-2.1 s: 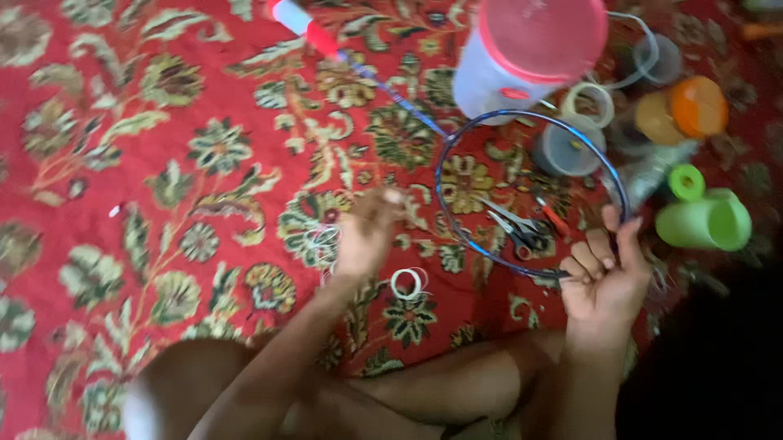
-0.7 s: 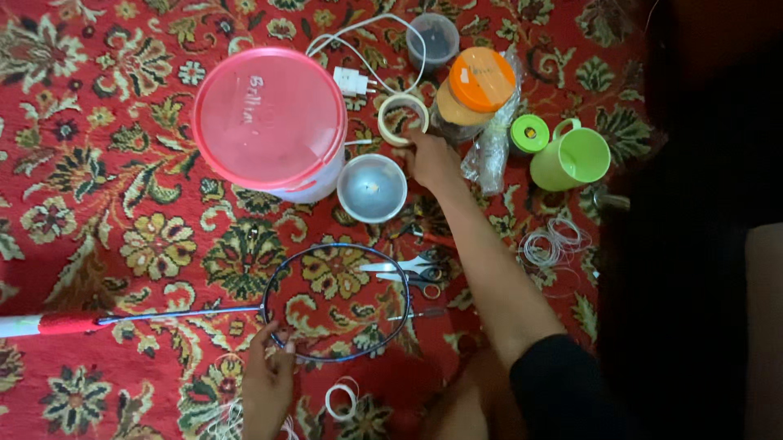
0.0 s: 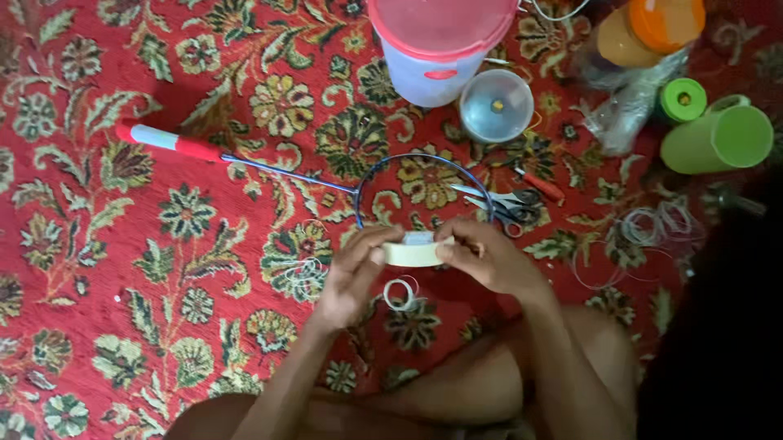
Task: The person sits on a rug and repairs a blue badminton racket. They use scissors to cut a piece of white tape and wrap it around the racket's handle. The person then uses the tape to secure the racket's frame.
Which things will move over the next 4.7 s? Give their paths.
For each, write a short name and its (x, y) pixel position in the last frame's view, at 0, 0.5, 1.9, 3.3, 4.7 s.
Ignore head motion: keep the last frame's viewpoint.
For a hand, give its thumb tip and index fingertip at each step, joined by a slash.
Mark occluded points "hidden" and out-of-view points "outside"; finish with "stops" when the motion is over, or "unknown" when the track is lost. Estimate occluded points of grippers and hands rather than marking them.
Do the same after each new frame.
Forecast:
roll of white masking tape: (414, 249) (402, 223) (391, 233) (385, 227) (399, 262)
left hand: (381, 250)/(402, 235) (399, 255)/(398, 240) (365, 242)/(380, 227) (367, 240)/(377, 217) (417, 294)/(395, 220)
right hand: (438, 248)/(436, 254) (420, 233)/(410, 224) (467, 226)/(471, 237) (447, 221)/(447, 227) (406, 232)/(405, 235)

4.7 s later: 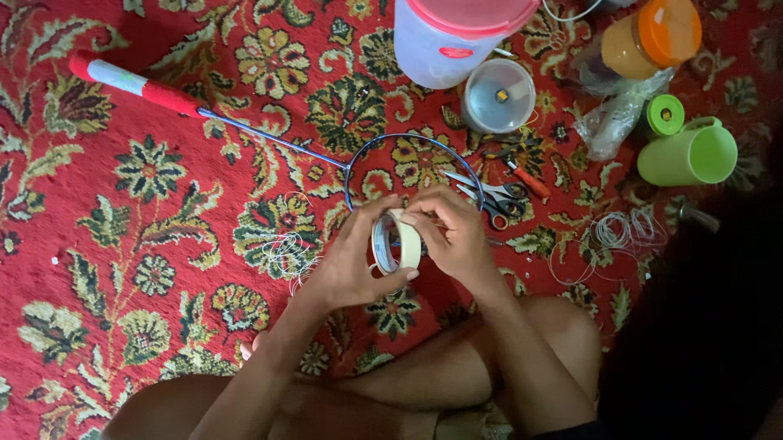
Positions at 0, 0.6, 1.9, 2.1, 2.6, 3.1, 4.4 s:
roll of white masking tape: (396, 242) (392, 269) (406, 281) (405, 288) (408, 298) (408, 302) (386, 282)
small scissors with black and orange handles: (487, 208) (487, 208) (487, 208) (487, 208) (487, 208) (487, 208) (524, 207)
left hand: (412, 277)/(396, 199) (416, 246)/(413, 227) (427, 283)/(408, 226) (427, 294)/(410, 229) (433, 301)/(435, 234) (431, 306)/(428, 228) (410, 289)/(398, 200)
right hand: (409, 211)/(407, 215) (430, 197)/(427, 200) (441, 198)/(445, 174) (436, 205)/(444, 176) (436, 212)/(441, 176) (538, 205)/(543, 189) (537, 232)/(534, 228)

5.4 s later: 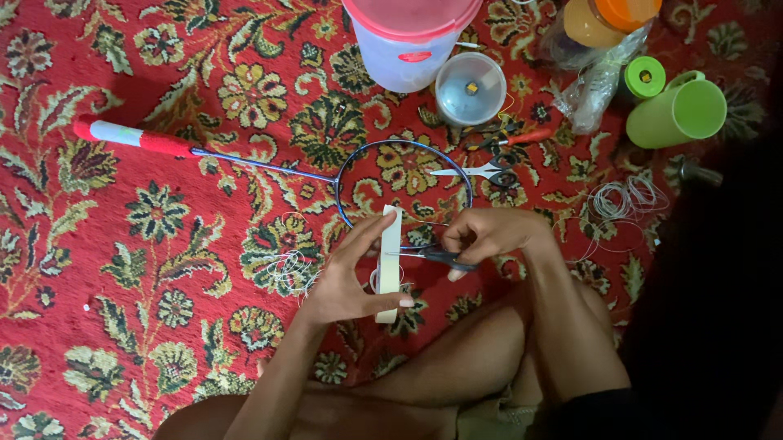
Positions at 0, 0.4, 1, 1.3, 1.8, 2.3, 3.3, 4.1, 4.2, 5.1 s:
roll of white masking tape: (388, 291) (389, 292) (389, 294) (388, 295) (387, 295) (384, 293) (383, 293) (364, 275) (349, 261) (321, 149)
small scissors with black and orange handles: (434, 254) (434, 255) (432, 255) (432, 255) (433, 256) (434, 255) (428, 255) (466, 230) (504, 194) (522, 185)
short strip of white tape: hidden hidden hidden hidden hidden hidden hidden (365, 206) (343, 197) (411, 180)
left hand: (410, 303)/(391, 214) (414, 307)/(394, 216) (415, 310)/(396, 215) (415, 308)/(394, 214) (412, 307)/(396, 214) (411, 308)/(391, 211) (409, 308)/(390, 210) (392, 287)/(364, 196) (383, 265)/(347, 184) (429, 256)/(424, 199)
right hand: (456, 279)/(461, 267) (454, 278)/(463, 265) (450, 276)/(459, 264) (451, 277)/(460, 266) (450, 275)/(460, 267) (457, 275)/(460, 266) (449, 274)/(458, 264) (492, 241)/(488, 243) (509, 202)/(518, 205) (414, 192)/(416, 171)

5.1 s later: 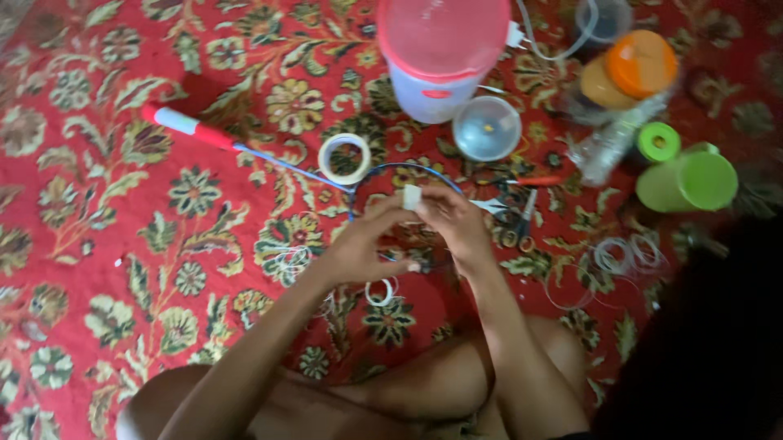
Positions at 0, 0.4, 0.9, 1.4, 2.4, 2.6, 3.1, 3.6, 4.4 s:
blue badminton racket: (318, 178) (318, 178) (314, 208) (417, 145) (451, 168) (448, 169) (455, 169) (455, 169) (450, 157)
short strip of white tape: (412, 198) (431, 203) (417, 297) (403, 281) (396, 239) stops
left hand: (416, 268)/(420, 216) (306, 173)/(310, 152) (235, 194)/(243, 171) (368, 237)/(359, 225) (379, 255)/(381, 238) (380, 254)/(374, 239) (381, 258)/(380, 243) (378, 254)/(380, 239) (363, 257)/(383, 226)
right hand: (414, 209)/(421, 192) (430, 196)/(437, 195) (400, 285)/(391, 275) (390, 279)/(385, 270) (398, 241)/(400, 240) (399, 239)/(402, 239) (401, 242)/(405, 240) (400, 240)/(404, 240) (396, 253)/(397, 236)

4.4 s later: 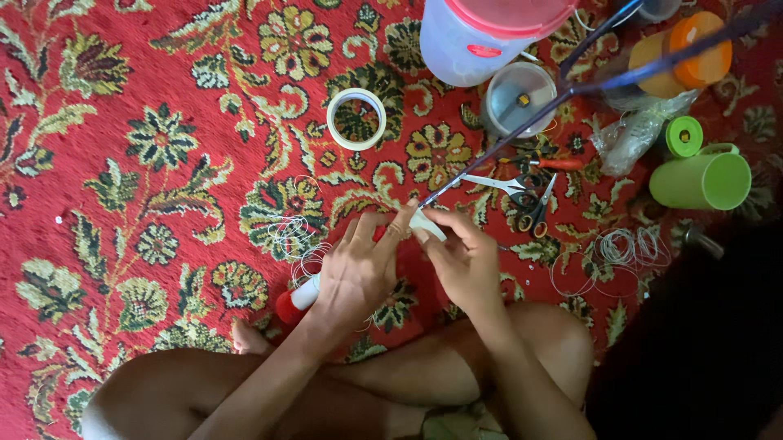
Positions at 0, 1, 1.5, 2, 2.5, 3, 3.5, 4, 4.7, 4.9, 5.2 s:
blue badminton racket: (514, 134) (475, 123) (466, 130) (464, 146) (454, 131) (456, 135) (463, 127) (462, 125) (484, 126) (480, 126) (476, 124)
short strip of white tape: (426, 226) (421, 226) (428, 236) (426, 235) (428, 238) (416, 238) (417, 236) (415, 238) (413, 246) stops
left hand: (385, 239)/(412, 206) (398, 237)/(403, 208) (408, 255)/(428, 225) (407, 266)/(428, 243) (413, 261)/(430, 248) (410, 259)/(422, 230) (411, 264)/(422, 233) (410, 265)/(423, 231) (414, 272)/(417, 227) stops
right hand: (422, 237)/(426, 218) (442, 244)/(443, 232) (443, 245)/(470, 204) (441, 240)/(474, 207) (440, 242)/(474, 209) (432, 243)/(465, 212) (431, 243)/(465, 210) (430, 244)/(464, 213) (429, 249)/(467, 221) (428, 248)/(463, 218) (442, 237)/(468, 215)

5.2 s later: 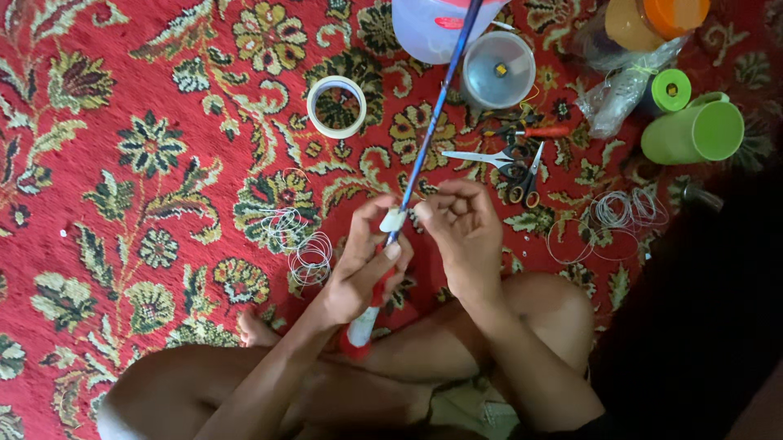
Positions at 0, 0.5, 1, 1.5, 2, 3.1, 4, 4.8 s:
blue badminton racket: (443, 95) (467, 103) (472, 107) (479, 101) (445, 110) (363, 98) (229, 75) (251, 52)
roll of white masking tape: (335, 106) (335, 106) (335, 106) (335, 106) (335, 106) (335, 106) (329, 104) (390, 111)
short strip of white tape: (393, 220) (394, 225) (395, 225) (400, 214) (397, 220) (380, 224) (296, 157) (326, 151)
left hand: (395, 246)/(397, 199) (399, 250)/(393, 203) (396, 241)/(385, 190) (393, 236)/(393, 201) (400, 242)/(397, 215) (384, 249)/(377, 217) (314, 181)/(302, 165) (348, 176)/(347, 151)
right hand: (421, 211)/(446, 187) (404, 226)/(426, 188) (403, 223)/(416, 184) (396, 225)/(399, 217) (397, 218)/(403, 234) (380, 229)/(398, 242) (299, 133)/(345, 99) (365, 236)/(372, 198)

